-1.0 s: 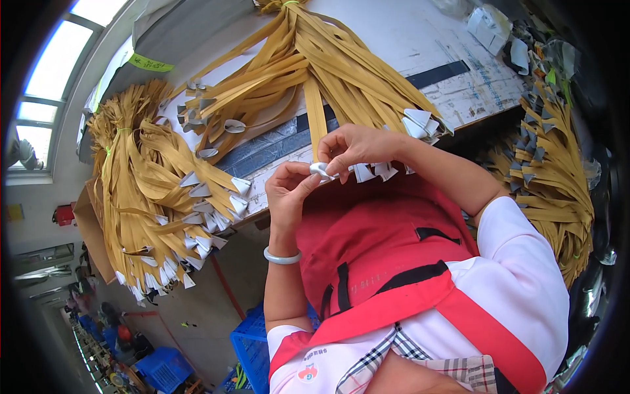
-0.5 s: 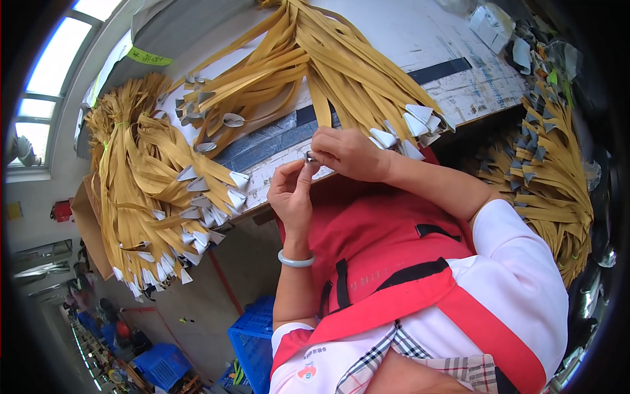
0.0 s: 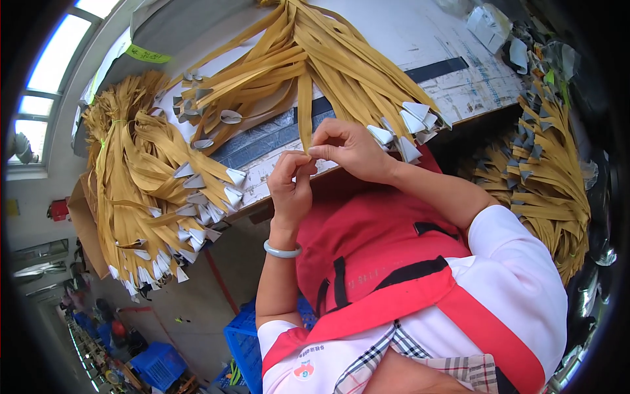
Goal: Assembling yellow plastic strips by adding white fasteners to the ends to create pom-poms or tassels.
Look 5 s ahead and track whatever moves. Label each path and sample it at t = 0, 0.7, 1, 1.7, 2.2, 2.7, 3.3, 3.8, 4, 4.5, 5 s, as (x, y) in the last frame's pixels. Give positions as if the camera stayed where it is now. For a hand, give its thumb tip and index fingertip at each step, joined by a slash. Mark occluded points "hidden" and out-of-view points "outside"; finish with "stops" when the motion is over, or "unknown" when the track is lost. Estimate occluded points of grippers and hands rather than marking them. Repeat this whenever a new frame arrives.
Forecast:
yellow strip with white tip: hidden (338, 105) (328, 96) (317, 90) (322, 93) hidden hidden hidden hidden hidden hidden
yellow strip with white tip: hidden hidden hidden hidden hidden hidden (333, 98) (320, 77) (319, 74) (315, 78) (316, 86)
left hand: (308, 161)/(308, 160) (357, 174)/(364, 162) (338, 168)/(333, 163) (327, 154)/(322, 150) (316, 157)/(313, 153) (196, 185)/(192, 181) (344, 159)/(353, 143) (335, 154)/(332, 145) (327, 139)/(321, 135) (330, 130)/(329, 128) (311, 139)/(311, 138)
right hand: (316, 147)/(319, 145) (351, 136)/(354, 134) (344, 155)/(343, 151) (330, 150)/(333, 144) (330, 145)/(333, 145) (383, 118)/(390, 118) (358, 149)/(360, 144) (343, 155)/(340, 144) (335, 143)/(338, 136) (336, 119)/(341, 116) (329, 123)/(333, 129)

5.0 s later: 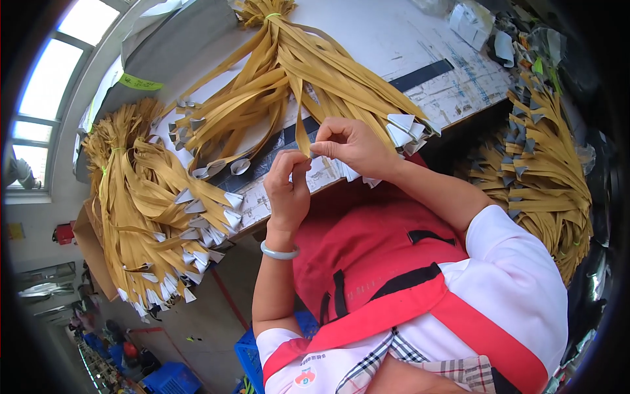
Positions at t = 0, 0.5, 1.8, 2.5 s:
yellow strip with white tip: hidden (329, 117) (319, 105) (310, 107)
left hand: (300, 160)/(299, 160) (310, 177)/(315, 162) (324, 169)/(321, 158) (317, 161)/(317, 159)
right hand: (315, 144)/(320, 149) (345, 153)/(351, 147) (330, 167)/(334, 162) (317, 150)/(322, 146)

